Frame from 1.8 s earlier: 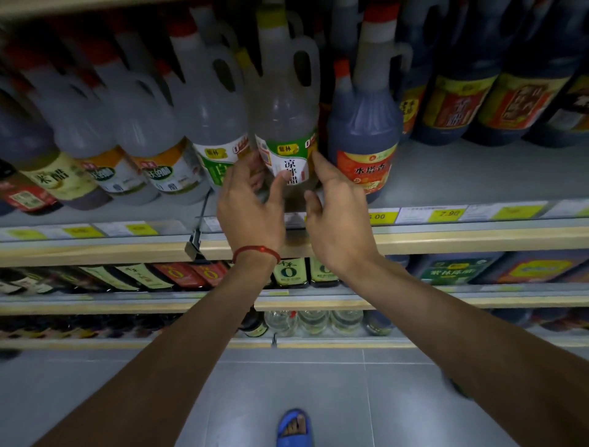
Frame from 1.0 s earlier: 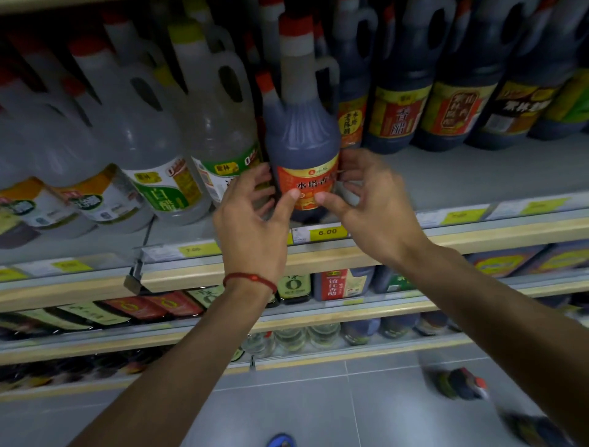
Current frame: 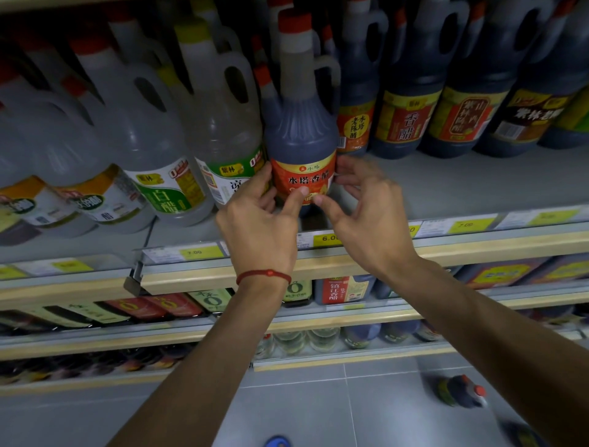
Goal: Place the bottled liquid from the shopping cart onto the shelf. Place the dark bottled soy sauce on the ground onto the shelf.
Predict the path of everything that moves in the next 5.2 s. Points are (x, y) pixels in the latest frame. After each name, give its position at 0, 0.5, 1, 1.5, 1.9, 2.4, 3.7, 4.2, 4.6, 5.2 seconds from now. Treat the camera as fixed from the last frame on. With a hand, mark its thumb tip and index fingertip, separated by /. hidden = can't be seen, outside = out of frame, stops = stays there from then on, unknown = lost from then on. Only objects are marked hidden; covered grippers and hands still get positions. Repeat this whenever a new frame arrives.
dark bottle with orange-red label: (302, 134) (301, 133) (301, 147) stops
left hand: (306, 186)/(272, 160) (302, 192)/(267, 163) (299, 229)/(291, 184) outside/(351, 357) outside outside outside outside outside outside
right hand: (316, 194)/(335, 157) (346, 194)/(337, 158) (366, 231)/(373, 199) outside unknown

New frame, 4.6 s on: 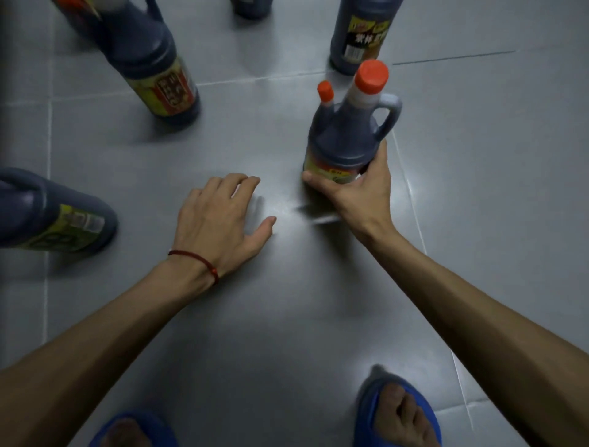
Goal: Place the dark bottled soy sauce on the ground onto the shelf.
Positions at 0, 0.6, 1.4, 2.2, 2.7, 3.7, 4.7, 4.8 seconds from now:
dark bottle with pale green and orange label: (345, 134) (216, 190) (146, 203) hidden hidden hidden hidden hidden
left hand: (272, 217)/(251, 184) (172, 243)/(154, 221) (94, 226)/(31, 192) unknown
right hand: (306, 172)/(358, 130) (198, 210)/(242, 165) (146, 233)/(191, 172) unknown

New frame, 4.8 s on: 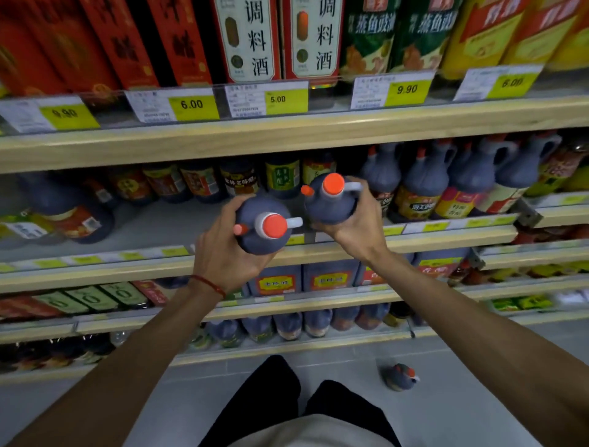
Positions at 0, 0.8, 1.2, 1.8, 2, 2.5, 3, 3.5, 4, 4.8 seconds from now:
dark bottle with pale green and orange label: (329, 200) (334, 185) (333, 183) (333, 183) (333, 183) (333, 183) (333, 183) (333, 183) (335, 182) (337, 177)
dark bottle with green and yellow label: (263, 225) (265, 210) (276, 218) (276, 217) (275, 201) (280, 186) (280, 191) (282, 185) stops
left hand: (283, 248)/(250, 196) (293, 229)/(252, 192) (307, 240)/(264, 209) (285, 246)/(268, 197) (282, 226)/(263, 178) (283, 209)/(273, 179) (272, 221)/(268, 197) (317, 220)/(306, 197) (336, 210)/(315, 189) (332, 205)/(318, 185)
right hand: (310, 222)/(340, 182) (336, 223)/(346, 207) (307, 254)/(302, 215) (290, 246)/(293, 204) (295, 222)/(294, 190) (294, 214)/(300, 179) (307, 217)/(304, 206) (345, 226)/(355, 208) (344, 221)/(353, 197) (342, 211)/(353, 195)

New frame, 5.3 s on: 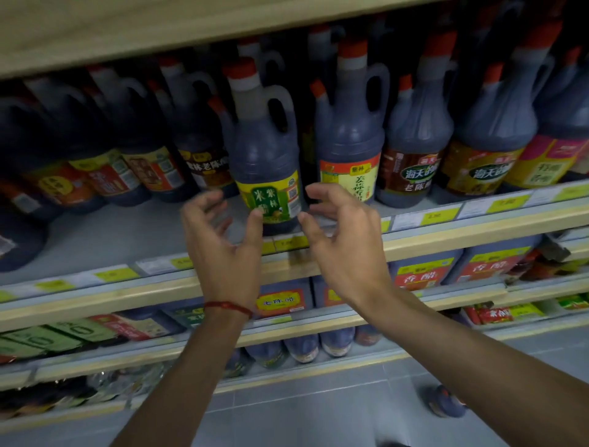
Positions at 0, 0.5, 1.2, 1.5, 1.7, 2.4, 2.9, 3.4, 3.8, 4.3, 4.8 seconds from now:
dark bottle with green and yellow label: (263, 155) (272, 153) (282, 151) (281, 151) (280, 151) (290, 171) stops
left hand: (257, 209)/(224, 195) (269, 198)/(254, 172) (278, 192)/(265, 176) (281, 194)/(264, 178) (278, 204)/(258, 188) (265, 324)/(255, 282) outside unknown
right hand: (305, 210)/(307, 185) (286, 203)/(297, 181) (294, 201)/(307, 170) (302, 199)/(306, 184) (306, 212)/(309, 201) (319, 338)/(351, 314) outside unknown

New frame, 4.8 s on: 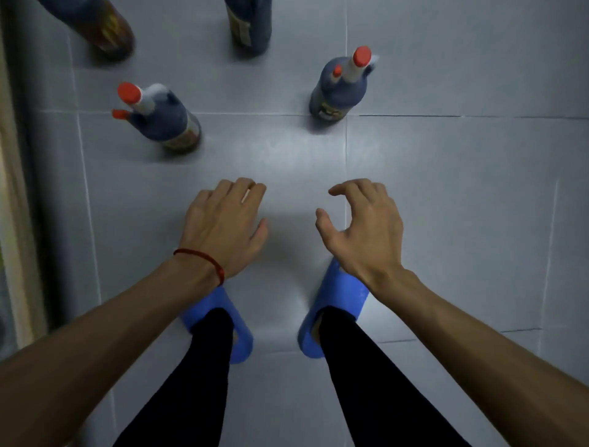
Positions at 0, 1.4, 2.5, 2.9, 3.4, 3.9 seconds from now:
dark bottle with brown and yellow label: (340, 88) (291, 121) (226, 106) outside hidden hidden
dark bottle with red and yellow label: (164, 118) (164, 118) (136, 111) outside hidden hidden
left hand: (261, 220)/(254, 191) (248, 157)/(241, 142) (180, 126)/(125, 109) outside unknown
right hand: (322, 211)/(334, 195) (271, 139)/(299, 102) (214, 141)/(232, 88) (13, 76)/outside unknown

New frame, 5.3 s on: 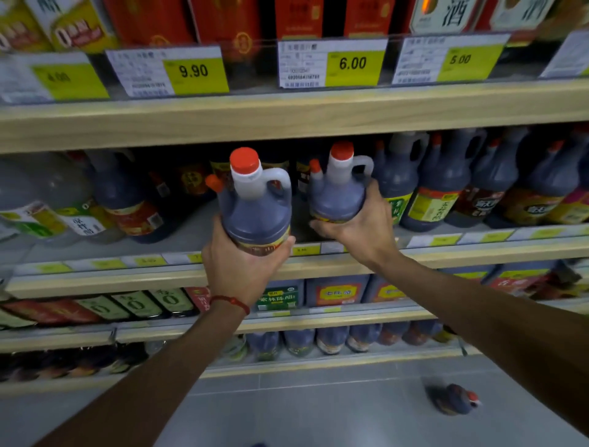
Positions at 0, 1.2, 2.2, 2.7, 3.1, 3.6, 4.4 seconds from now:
dark bottle with red and yellow label: (255, 212) (255, 214) (265, 204) (264, 185) stops
left hand: (293, 235)/(242, 205) (297, 246)/(248, 212) (273, 225)/(245, 194) (271, 210)/(251, 187) (259, 220)/(230, 195) (328, 218)/(319, 192) (327, 207)/(317, 184)
right hand: (309, 222)/(349, 187) (314, 255)/(306, 212) (298, 242)/(287, 190) (290, 245)/(284, 179) (306, 242)/(290, 214) (337, 226)/(359, 207) (337, 215)/(356, 193)

